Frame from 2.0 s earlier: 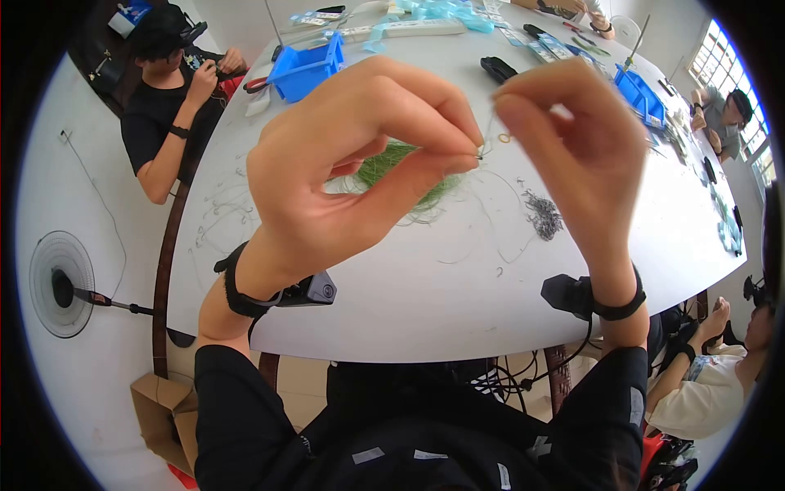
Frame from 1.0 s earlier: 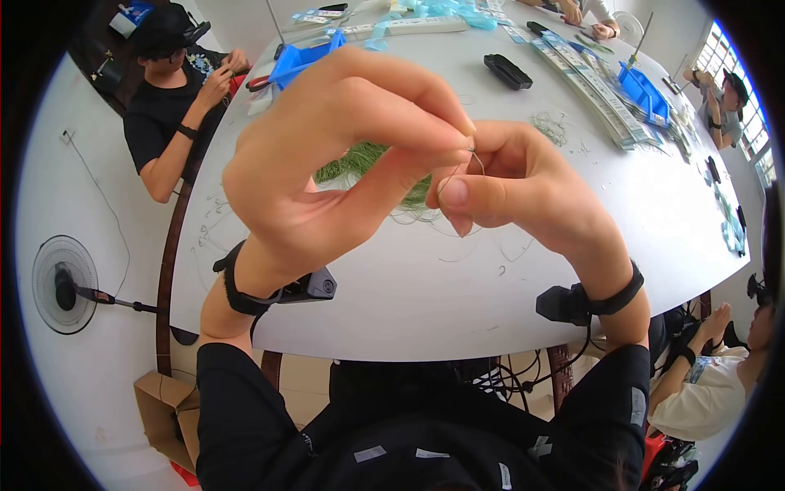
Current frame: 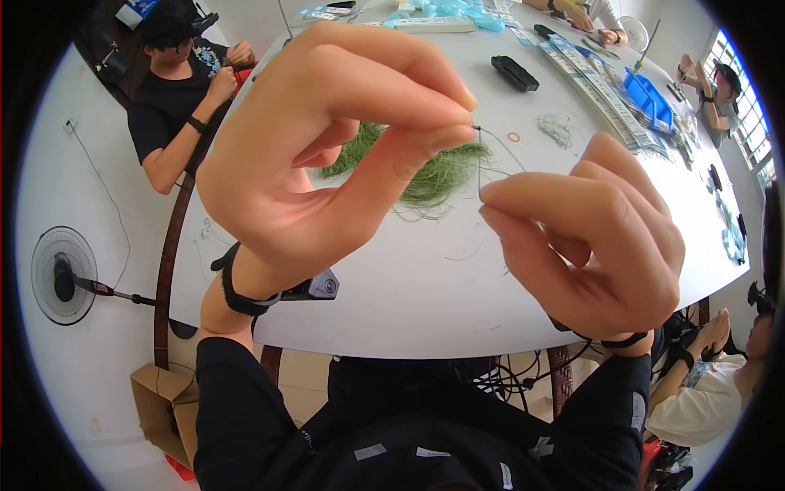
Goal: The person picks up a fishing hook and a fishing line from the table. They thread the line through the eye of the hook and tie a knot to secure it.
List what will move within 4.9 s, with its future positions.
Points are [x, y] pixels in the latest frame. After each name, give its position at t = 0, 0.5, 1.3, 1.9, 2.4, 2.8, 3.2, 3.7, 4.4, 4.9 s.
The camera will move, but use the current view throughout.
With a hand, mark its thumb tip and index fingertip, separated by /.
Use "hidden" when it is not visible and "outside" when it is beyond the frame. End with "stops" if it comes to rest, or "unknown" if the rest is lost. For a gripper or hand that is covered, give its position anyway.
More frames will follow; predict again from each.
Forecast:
small dark fishing hook: [476, 128] [509, 184] [479, 130] [490, 153] [491, 151] [488, 151] [476, 132] [473, 124] [504, 176] [474, 129]
thin green fishing line strand: [507, 150] [525, 180] [507, 156] [520, 200] [509, 190] [496, 211] [497, 162] [456, 208] [550, 201] [529, 178]
left hand: [431, 134]/[431, 111] [469, 175]/[484, 169] [449, 134]/[448, 108] [465, 162]/[464, 134] [466, 155]/[465, 128] [464, 150]/[460, 129] [441, 136]/[408, 117] [439, 130]/[416, 116] [472, 168]/[462, 144] [445, 126]/[439, 109]
right hand: [519, 202]/[520, 193] [557, 173]/[566, 147] [543, 186]/[548, 171] [561, 198]/[549, 181] [540, 188]/[541, 182] [535, 266]/[536, 249] [516, 186]/[528, 179] [464, 245]/[480, 233] [592, 237]/[615, 212] [458, 293]/[458, 295]

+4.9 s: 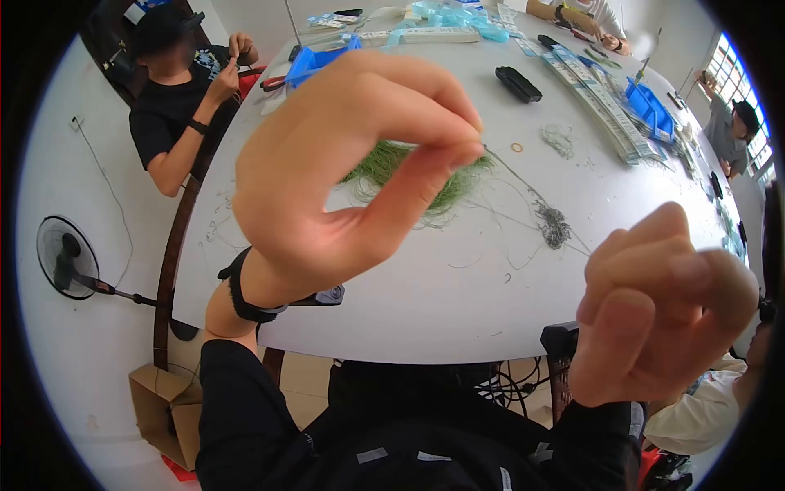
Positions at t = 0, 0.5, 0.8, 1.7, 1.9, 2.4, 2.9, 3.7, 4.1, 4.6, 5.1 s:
small dark fishing hook: [483, 146] [477, 144] [481, 137] [487, 151] [489, 156] [505, 195] [508, 213] [516, 229] [480, 147] [506, 195] [489, 161]
thin green fishing line strand: [532, 191] [475, 156] [505, 121] [551, 147] [555, 148] [524, 219] [527, 235] [531, 246] [468, 197] [545, 178] [470, 192]
left hand: [456, 142]/[452, 127] [442, 147]/[425, 121] [444, 146]/[430, 122] [456, 159]/[437, 133] [457, 165]/[436, 138] [492, 202]/[465, 167] [475, 219]/[451, 183] [492, 239]/[472, 207] [454, 161]/[442, 132] [469, 179]/[481, 176] [462, 157]/[470, 149]
right hand: [464, 298]/[465, 299] [467, 170]/[479, 159] [549, 108]/[529, 110] [661, 79]/[630, 57] [673, 78]/[645, 56] [573, 213]/[581, 206] [595, 225]/[596, 215] [581, 218]/[581, 213] [493, 226]/[482, 218] [607, 166]/[603, 148] [457, 259]/[466, 243]

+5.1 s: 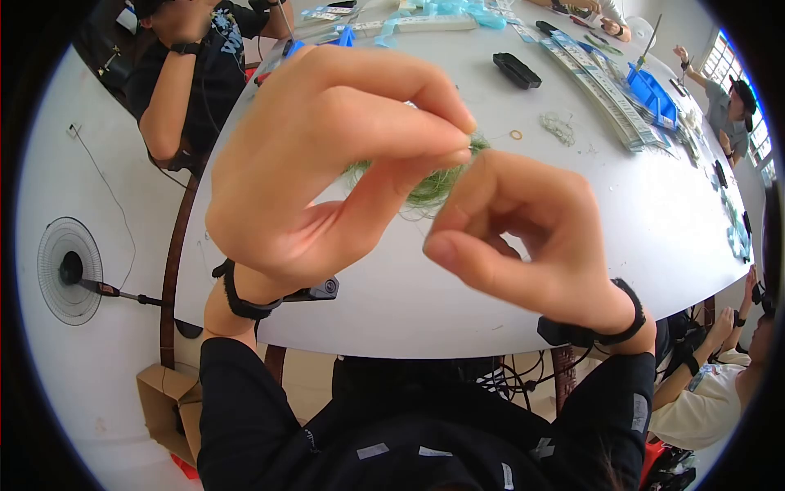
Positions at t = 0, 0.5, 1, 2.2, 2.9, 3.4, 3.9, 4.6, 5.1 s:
small dark fishing hook: [470, 149] [511, 220] hidden hidden [506, 196] [511, 194] [490, 167] [514, 219] [482, 171]
thin green fishing line strand: [451, 184] [531, 183] [450, 174] [522, 192] [509, 189] [529, 195] [513, 170] [516, 199] [505, 209]
left hand: [441, 146]/[446, 136] [459, 194]/[485, 202] [438, 143]/[450, 136] [454, 185]/[491, 195] [448, 166]/[475, 173] [460, 178]/[495, 184] [451, 164]/[471, 160] [458, 204]/[495, 212] [451, 172]/[470, 172]
right hand: [442, 257]/[451, 239] [575, 133]/[570, 107] [450, 228]/[457, 208] [542, 124]/[505, 129] [532, 171]/[517, 152] [571, 185]/[579, 147] [457, 174]/[452, 178] [537, 169]/[536, 147] [471, 182]/[464, 166]

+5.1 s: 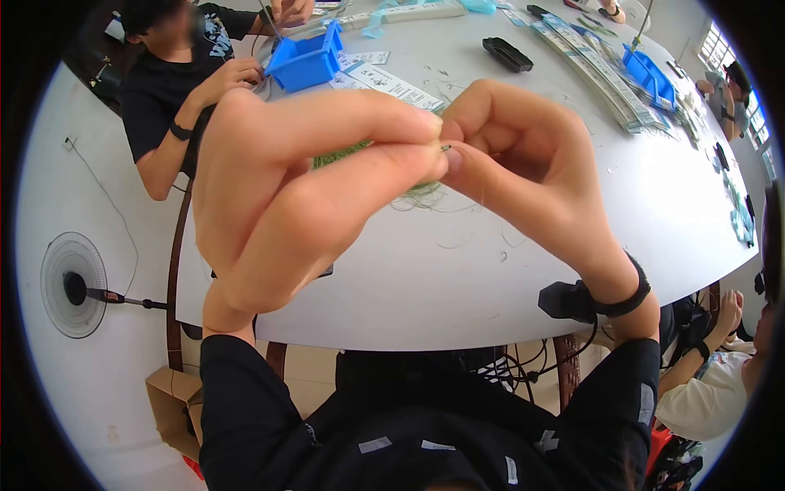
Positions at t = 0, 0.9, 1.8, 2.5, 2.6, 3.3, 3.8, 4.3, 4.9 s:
small dark fishing hook: [445, 149] [462, 157] [450, 170] [410, 139] [409, 133] [510, 242] [439, 123] [487, 190] [386, 62]
thin green fishing line strand: [478, 190] [463, 141] [485, 152] [454, 141] [459, 150] [521, 203] [445, 167] [503, 189] [420, 95]
left hand: [416, 154]/[425, 150] [419, 161]/[420, 146] [415, 181]/[382, 155] [353, 150]/[323, 127] [356, 150]/[327, 128] [432, 201]/[454, 210] [394, 121]/[402, 116] [434, 171]/[444, 178] [358, 82]/[345, 62]
right hand: [441, 164]/[436, 147] [487, 159]/[483, 137] [486, 170]/[476, 156] [484, 194]/[456, 176] [467, 213]/[458, 188] [556, 161]/[554, 130] [478, 214]/[479, 210] [486, 130]/[480, 122] [403, 197]/[401, 220]

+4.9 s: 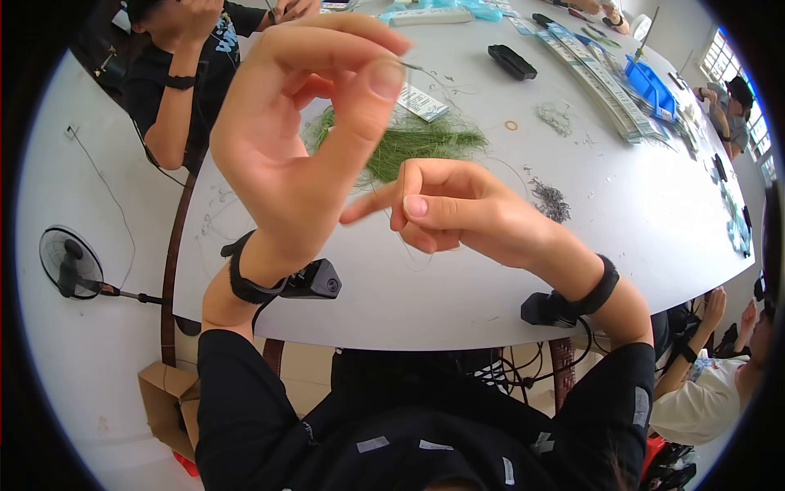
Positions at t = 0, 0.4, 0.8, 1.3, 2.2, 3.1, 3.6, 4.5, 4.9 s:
small dark fishing hook: [411, 65] [387, 45] [388, 48] [437, 86] [505, 190] [477, 158] hidden hidden hidden
thin green fishing line strand: [439, 98] [418, 79] [435, 68] [480, 61] [505, 215] [481, 162] [451, 47] [373, 21] [419, 70]
left hand: [383, 82]/[372, 62] [344, 52]/[341, 42] [363, 58]/[359, 53] [414, 91]/[405, 83] [489, 191]/[479, 181] [438, 146]/[443, 144] [286, 49]/[265, 21] [94, 58]/[98, 46] [340, 48]/[335, 34]
right hand: [417, 195]/[412, 218] [451, 130]/[438, 169] [508, 67]/[487, 82] [525, 50]/[520, 50] [459, 123]/[457, 125] [509, 164]/[471, 165] [605, 69]/[567, 69] [651, 47]/[635, 39] [648, 42]/[626, 23]

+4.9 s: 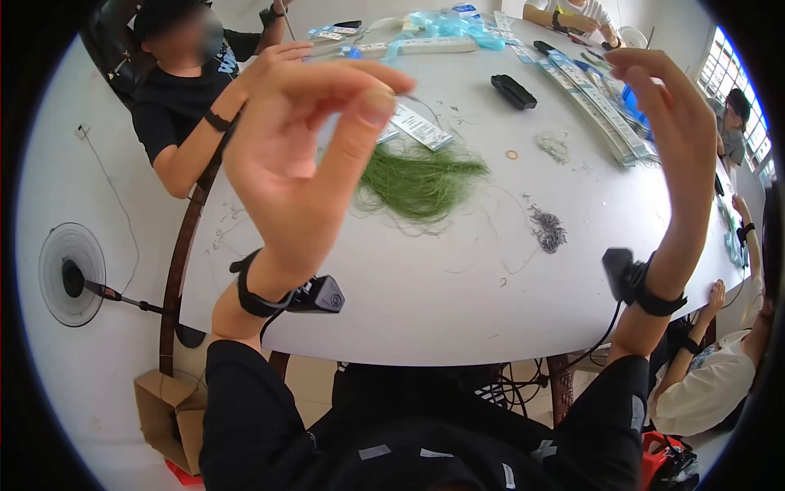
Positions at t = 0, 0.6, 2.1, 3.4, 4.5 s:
thin green fishing line strand: [435, 117] [491, 226] [486, 225] [609, 172] [624, 197]
left hand: [379, 103]/[372, 87] [457, 180]/[443, 157] [470, 191]/[463, 181] [511, 195]/[522, 191] [537, 171]/[533, 167]
right hand: [632, 79]/[614, 62] [505, 200]/[499, 176] [501, 172]/[514, 174] [732, 128]/[722, 116] [664, 103]/[650, 101]

